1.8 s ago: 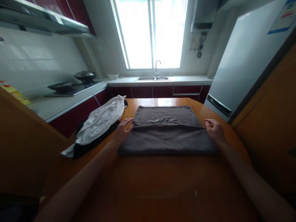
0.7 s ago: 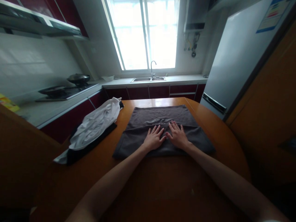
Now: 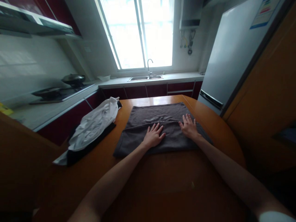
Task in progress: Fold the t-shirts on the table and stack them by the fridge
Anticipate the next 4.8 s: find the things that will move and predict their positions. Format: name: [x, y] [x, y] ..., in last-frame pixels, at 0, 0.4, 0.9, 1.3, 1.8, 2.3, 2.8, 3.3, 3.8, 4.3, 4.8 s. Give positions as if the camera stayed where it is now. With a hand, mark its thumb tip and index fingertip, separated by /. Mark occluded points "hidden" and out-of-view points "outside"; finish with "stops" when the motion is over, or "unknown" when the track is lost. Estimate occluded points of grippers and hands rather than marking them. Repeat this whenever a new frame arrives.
right hand: [180, 123]/[184, 117] [180, 122]/[183, 115] [170, 131]/[171, 123] [164, 139]/[165, 130] [178, 126]/[184, 120] [180, 124]/[185, 120] [194, 120]/[195, 122] [195, 121]/[194, 123] [193, 119]/[193, 120] [171, 130]/[171, 123] [167, 133]/[167, 126]

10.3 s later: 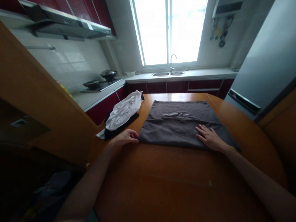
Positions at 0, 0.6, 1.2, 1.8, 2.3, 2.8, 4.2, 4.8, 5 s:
left hand: [140, 141]/[137, 140] [140, 140]/[138, 140] [143, 128]/[144, 124] [150, 138]/[151, 129] [149, 143]/[151, 130] stops

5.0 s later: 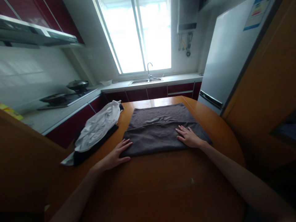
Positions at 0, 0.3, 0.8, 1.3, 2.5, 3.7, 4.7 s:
dark gray t-shirt: [163, 127] [163, 127] [161, 127] [161, 136] [160, 153] [161, 150] [161, 150]
left hand: [130, 157]/[132, 143] [130, 157]/[132, 142] [119, 158]/[132, 147] [108, 165]/[120, 163] [114, 159]/[113, 158] [138, 170]/[142, 156] [123, 175]/[124, 161]
right hand: [177, 137]/[175, 129] [178, 135]/[176, 127] [202, 142]/[196, 138] [211, 152]/[206, 155] [205, 148]/[207, 150] [185, 161]/[182, 147] [196, 171]/[195, 153]

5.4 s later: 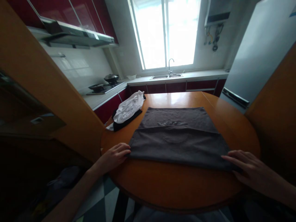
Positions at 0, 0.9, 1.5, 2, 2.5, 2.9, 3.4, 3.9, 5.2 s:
dark gray t-shirt: [177, 133] [178, 148] [177, 135] [177, 133] stops
left hand: [125, 154]/[131, 154] [109, 145]/[112, 143] [141, 120]/[141, 120] [142, 118]/[142, 118] [162, 121]/[163, 116] [178, 127]/[178, 121] [179, 127]/[178, 121] unknown

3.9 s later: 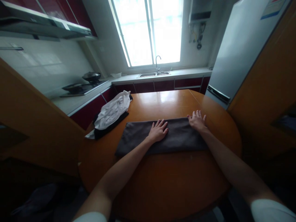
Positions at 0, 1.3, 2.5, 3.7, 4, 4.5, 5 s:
right hand: [189, 115]/[194, 112] [174, 125]/[175, 118] [173, 126]/[175, 119] [163, 134]/[162, 126] [180, 120]/[184, 114] [188, 118]/[192, 113] [188, 118]/[190, 113]

